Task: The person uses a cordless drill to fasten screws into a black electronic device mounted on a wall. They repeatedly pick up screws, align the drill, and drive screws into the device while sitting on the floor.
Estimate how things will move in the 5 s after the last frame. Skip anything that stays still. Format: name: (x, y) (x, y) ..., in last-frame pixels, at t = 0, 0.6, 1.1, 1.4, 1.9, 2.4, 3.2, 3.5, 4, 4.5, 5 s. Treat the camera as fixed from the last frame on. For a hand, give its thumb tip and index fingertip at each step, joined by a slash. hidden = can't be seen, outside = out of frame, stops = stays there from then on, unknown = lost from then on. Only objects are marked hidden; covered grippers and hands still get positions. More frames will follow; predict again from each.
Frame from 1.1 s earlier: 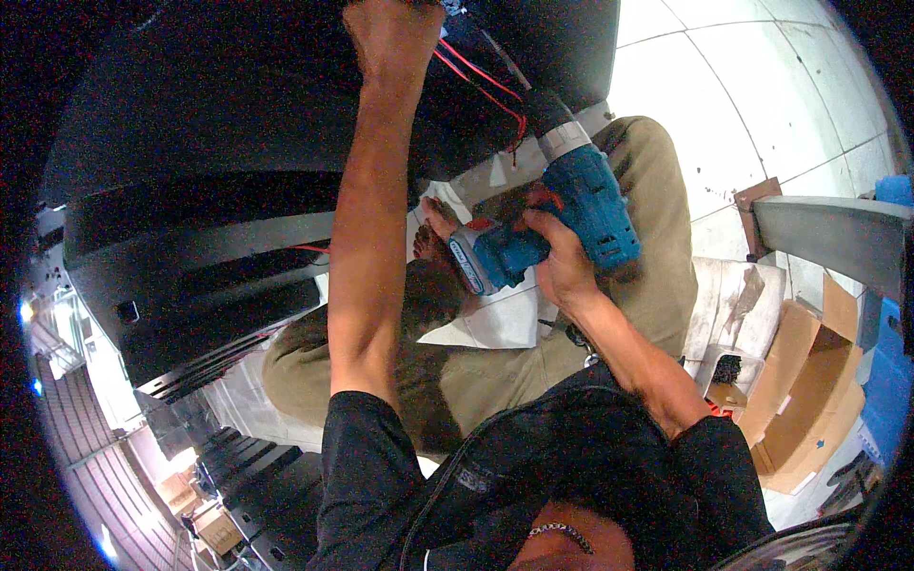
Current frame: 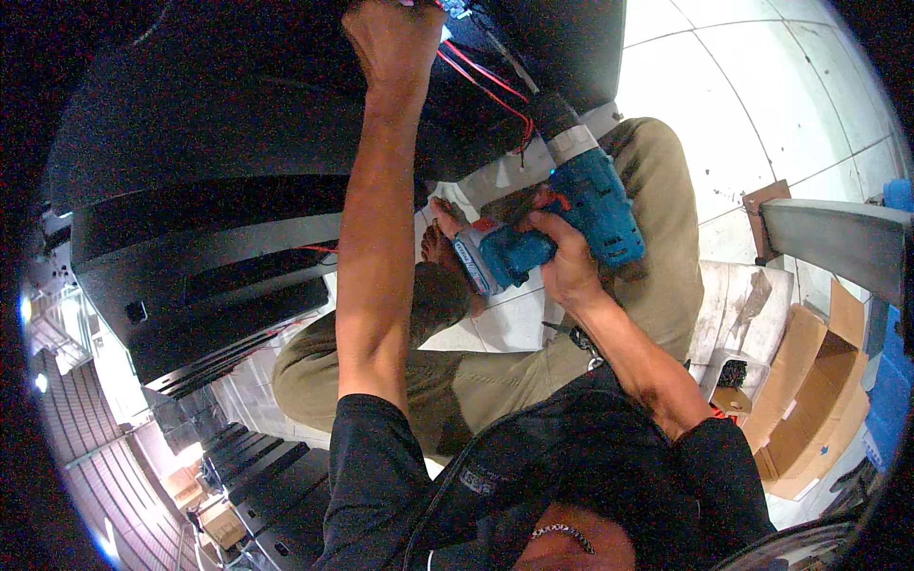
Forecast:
teal cordless drill: (587, 193) (584, 177) (581, 184) (607, 201) (597, 200) (602, 205) (639, 231) (646, 240) (650, 235) (661, 223) (619, 201)
small black screw: hidden hidden hidden hidden hidden hidden hidden (459, 50) (434, 44) (444, 37) (445, 4)
left hand: outside outside (387, 11)/outside (612, 223)/(593, 218) (716, 373)/(713, 366) (717, 371)/(714, 366) (504, 71)/(526, 58) (414, 48)/(430, 37) (410, 42)/(431, 38) (419, 32)/(435, 27) (424, 5)/outside
right hand: (530, 219)/(536, 200) (531, 207)/(535, 186) (519, 234)/(509, 214) (568, 224)/(565, 203) (565, 241)/(557, 217) (566, 243)/(555, 219) (592, 263)/(584, 232) (592, 273)/(590, 233) (594, 264)/(597, 225) (602, 251)/(607, 215) (571, 229)/(580, 188)

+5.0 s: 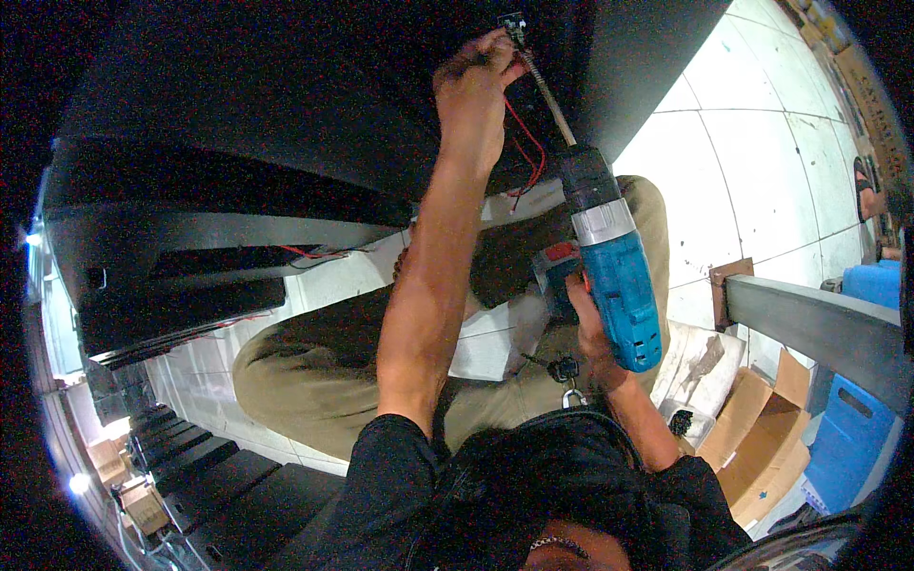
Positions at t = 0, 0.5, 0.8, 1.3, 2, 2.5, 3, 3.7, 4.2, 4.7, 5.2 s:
teal cordless drill: (615, 268) (606, 267) (604, 265) (594, 267) (573, 273) (578, 262) (583, 257) (595, 247) (611, 229) (615, 228) (638, 306)
left hand: (501, 40)/(510, 34) (524, 46)/(495, 30) (518, 39)/(494, 35) (519, 37)/(503, 35) (527, 36)/(505, 35) (522, 34)/(503, 36) (520, 32)/(501, 32) (531, 44)/(519, 43) (554, 49)/(546, 54) (563, 47)/(553, 56) (584, 128)/(561, 112)
right hand: (568, 285)/(583, 250) (558, 289)/(584, 250) (557, 287)/(590, 245) (560, 274)/(599, 235) (550, 272)/(603, 236) (552, 270)/(590, 232) (561, 260)/(600, 222) (573, 256)/(610, 218) (588, 243)/(626, 203) (598, 233)/(627, 196) (601, 319)/(616, 293)

